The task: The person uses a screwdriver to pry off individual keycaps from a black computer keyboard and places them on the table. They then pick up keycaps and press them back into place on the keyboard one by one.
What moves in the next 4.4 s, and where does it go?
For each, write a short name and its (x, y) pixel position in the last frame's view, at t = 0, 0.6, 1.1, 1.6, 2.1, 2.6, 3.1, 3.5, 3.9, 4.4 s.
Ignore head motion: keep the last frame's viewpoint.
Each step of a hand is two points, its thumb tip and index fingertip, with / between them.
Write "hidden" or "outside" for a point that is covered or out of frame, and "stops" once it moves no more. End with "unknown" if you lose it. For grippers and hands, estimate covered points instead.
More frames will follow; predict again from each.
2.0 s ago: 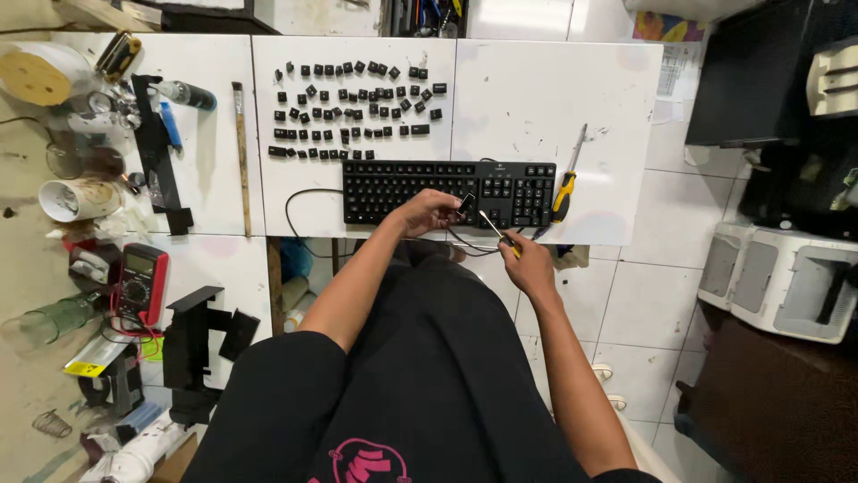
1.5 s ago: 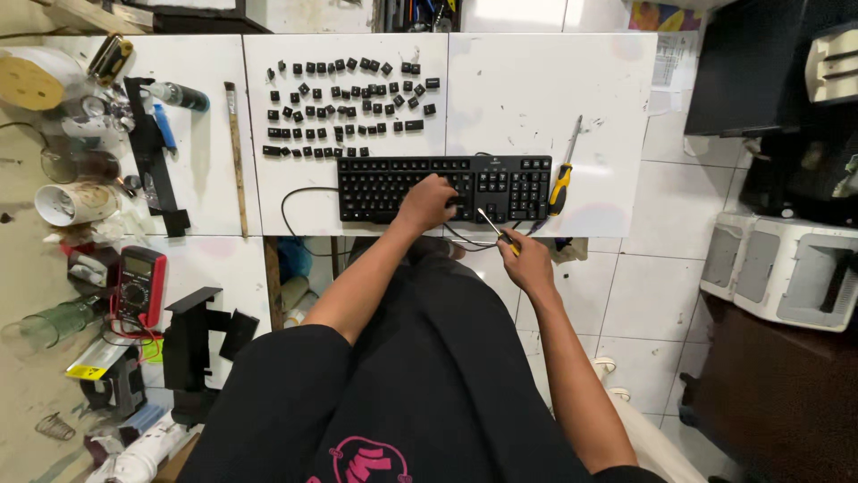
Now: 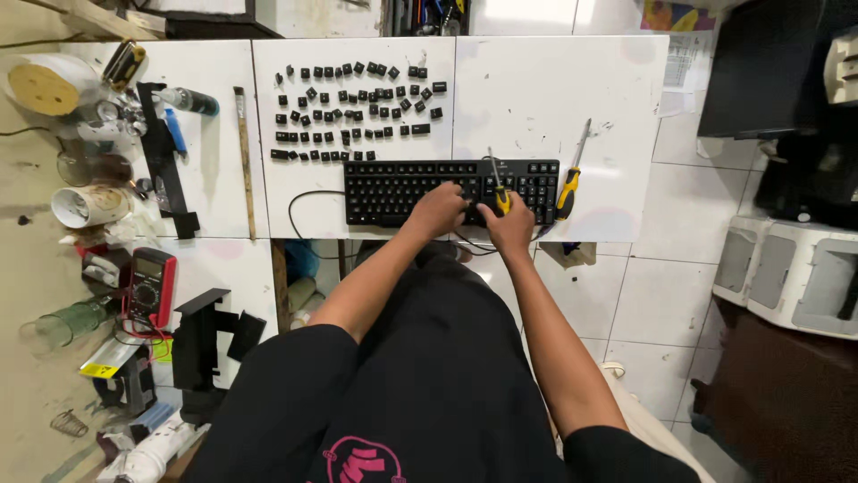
small yellow and black screwdriver: (500, 192) (490, 192) (489, 192) (489, 191) (513, 199) (506, 205) (511, 193) (484, 196) (478, 199) (477, 200)
wide black keycap: (469, 204) (466, 207) (469, 209) (467, 209) (460, 214) (469, 216) (464, 222) (465, 207) stops
right hand: (479, 207)/(500, 203) (475, 209)/(492, 204) (477, 208)/(492, 201) (478, 207)/(491, 202) (501, 207)/(509, 212) (501, 217)/(510, 205) (516, 210)/(522, 193) (476, 209)/(484, 202) stops

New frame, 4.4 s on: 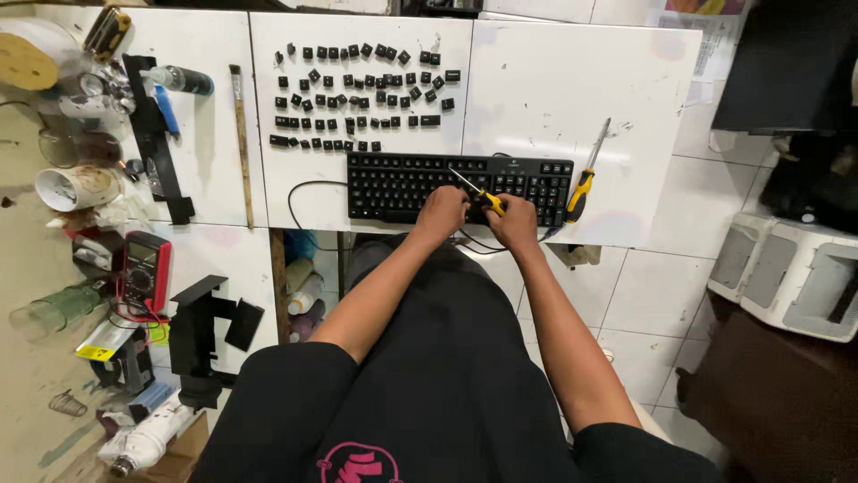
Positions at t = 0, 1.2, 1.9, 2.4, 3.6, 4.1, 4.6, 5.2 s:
small yellow and black screwdriver: (487, 196) (490, 233) (494, 214) (489, 198) (497, 198) (500, 199) (501, 189) (497, 194)
wide black keycap: (475, 204) (469, 219) (474, 221) (474, 206) stops
left hand: (467, 204)/(466, 204) (475, 228)/(476, 211) (475, 228)/(470, 218) (467, 206)/(464, 198) stops
right hand: (485, 209)/(490, 199) (488, 229)/(489, 230) (480, 228)/(485, 226) (484, 213)/(489, 208) (484, 208)/(498, 205) (485, 213)/(500, 212) (485, 207)/(501, 202) (485, 208)/(496, 201)

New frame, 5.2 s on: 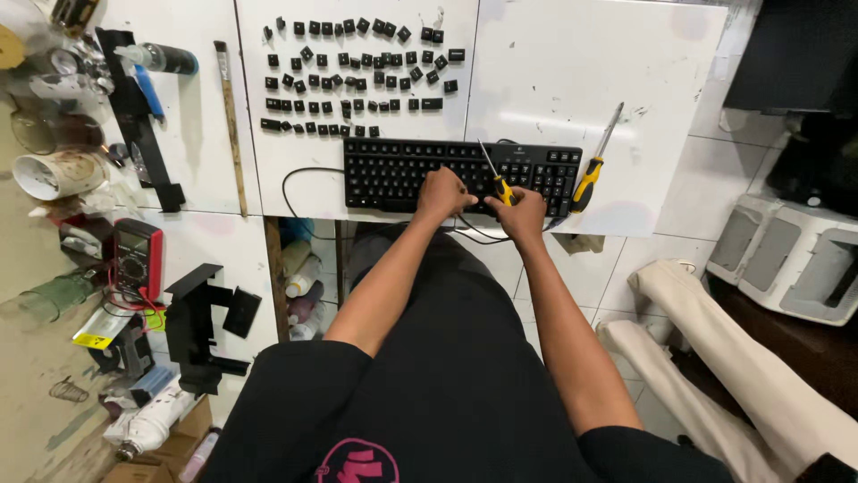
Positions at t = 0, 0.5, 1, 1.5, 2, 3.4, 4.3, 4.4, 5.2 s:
small yellow and black screwdriver: (500, 182) (502, 180) (501, 179) (508, 184) (524, 197) (510, 217) (506, 223) (507, 223) (505, 216)
wide black keycap: (480, 200) (480, 197) (480, 198) (482, 198) (478, 208) (467, 211) (470, 225) (471, 225) (474, 218)
left hand: (474, 200)/(465, 197) (473, 196)/(465, 191) (472, 199)/(464, 195) (473, 199)/(474, 190) (471, 209)/(465, 212) (459, 216)/(464, 202) (462, 229)/(467, 214) stops
right hand: (487, 197)/(499, 190) (490, 196)/(502, 198) (489, 196)/(501, 197) (492, 203)/(502, 198) (508, 212)/(516, 211) (486, 229)/(493, 218) (482, 234)/(490, 222) (484, 233)/(492, 221) (482, 226)/(487, 221)

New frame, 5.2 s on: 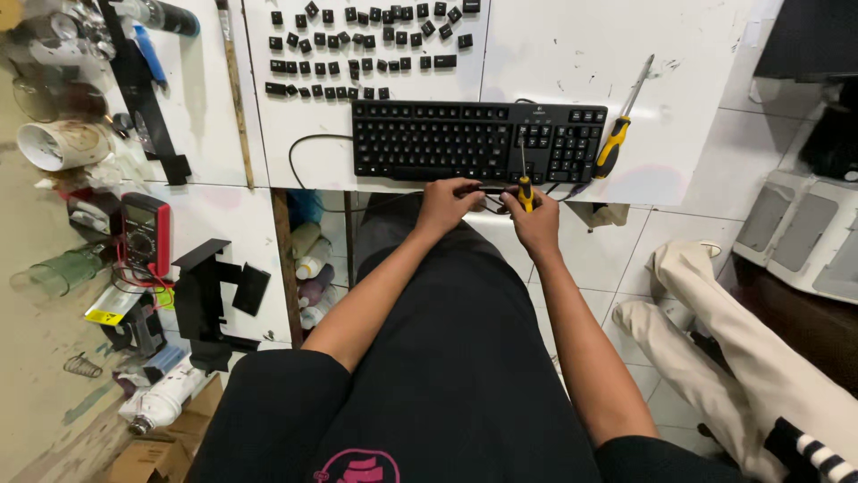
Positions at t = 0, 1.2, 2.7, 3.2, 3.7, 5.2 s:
small yellow and black screwdriver: (524, 184) (538, 160) (535, 139) stops
wide black keycap: (491, 188) (492, 172) (494, 167) stops
left hand: (481, 195)/(480, 181) (484, 171)/(486, 159) (481, 163)/(478, 161) (490, 166)/(485, 167) (488, 165)/(479, 165) (488, 168)/(488, 164)
right hand: (500, 194)/(504, 190) (509, 178)/(521, 177) (505, 167)/(521, 163) (504, 170)/(520, 166) (504, 167)/(524, 163) (504, 167)/(527, 162)

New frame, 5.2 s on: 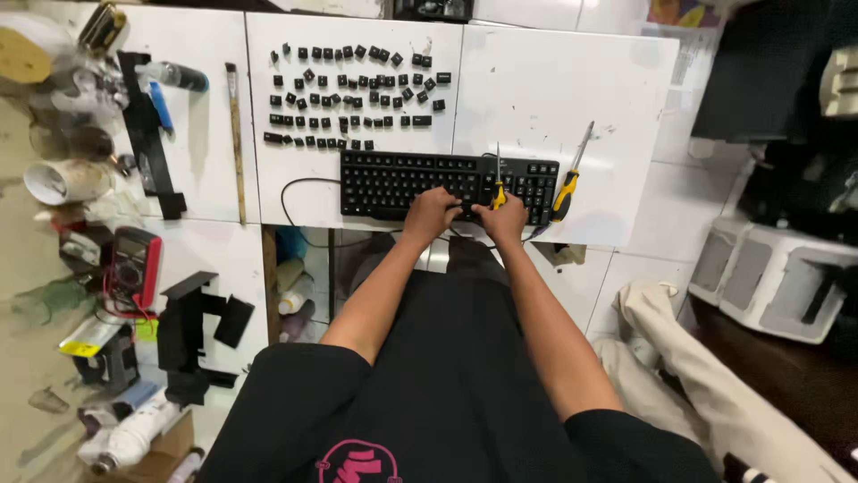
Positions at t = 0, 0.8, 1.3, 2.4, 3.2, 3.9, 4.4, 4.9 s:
small yellow and black screwdriver: (499, 189) (504, 189) (504, 190) (497, 188) (522, 192) (512, 182) (500, 165) (495, 161)
wide black keycap: (465, 207) (467, 208) (465, 208) (463, 208) (457, 201) (456, 189) (460, 184) (457, 177)
left hand: (458, 209)/(457, 205) (462, 204)/(459, 200) (456, 206)/(455, 198) (456, 208)/(454, 204) (460, 205)/(457, 194) (452, 187)/(455, 186) (454, 185)/(458, 177) (454, 183)/(453, 173)
right hand: (472, 208)/(492, 204) (475, 209)/(494, 209) (475, 211)/(493, 211) (474, 211)/(490, 211) (485, 211)/(503, 213) (500, 191)/(512, 194) (501, 183)/(512, 170) (489, 181)/(505, 156)

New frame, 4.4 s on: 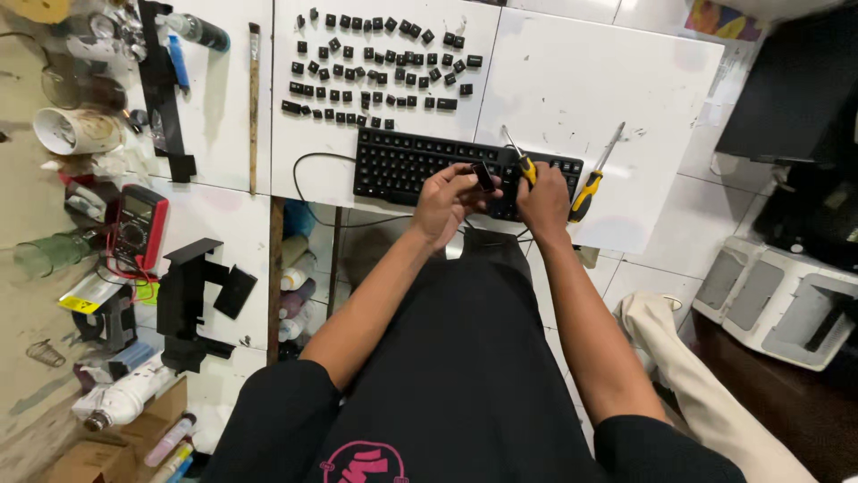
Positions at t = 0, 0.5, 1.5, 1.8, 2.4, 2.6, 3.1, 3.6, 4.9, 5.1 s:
wide black keycap: (484, 176) (485, 168) (500, 162) (500, 165) (501, 178) (505, 179) (497, 182) (498, 187) (485, 206) (484, 204)
left hand: (478, 177)/(482, 169) (481, 174)/(481, 164) (494, 177)/(489, 156) (495, 177)/(488, 157) (499, 191)/(494, 172) (500, 193)/(497, 174) (490, 197)/(491, 168) (491, 200)/(490, 176) (477, 201)/(473, 201) (476, 198)/(475, 196)
right hand: (523, 180)/(535, 167) (511, 176)/(530, 152) (505, 173)/(508, 166) (504, 177)/(504, 167) (503, 183)/(509, 185) (504, 185)/(508, 186) (501, 193)/(506, 192) (513, 184)/(510, 187) (493, 202)/(496, 201) (488, 209)/(493, 206)

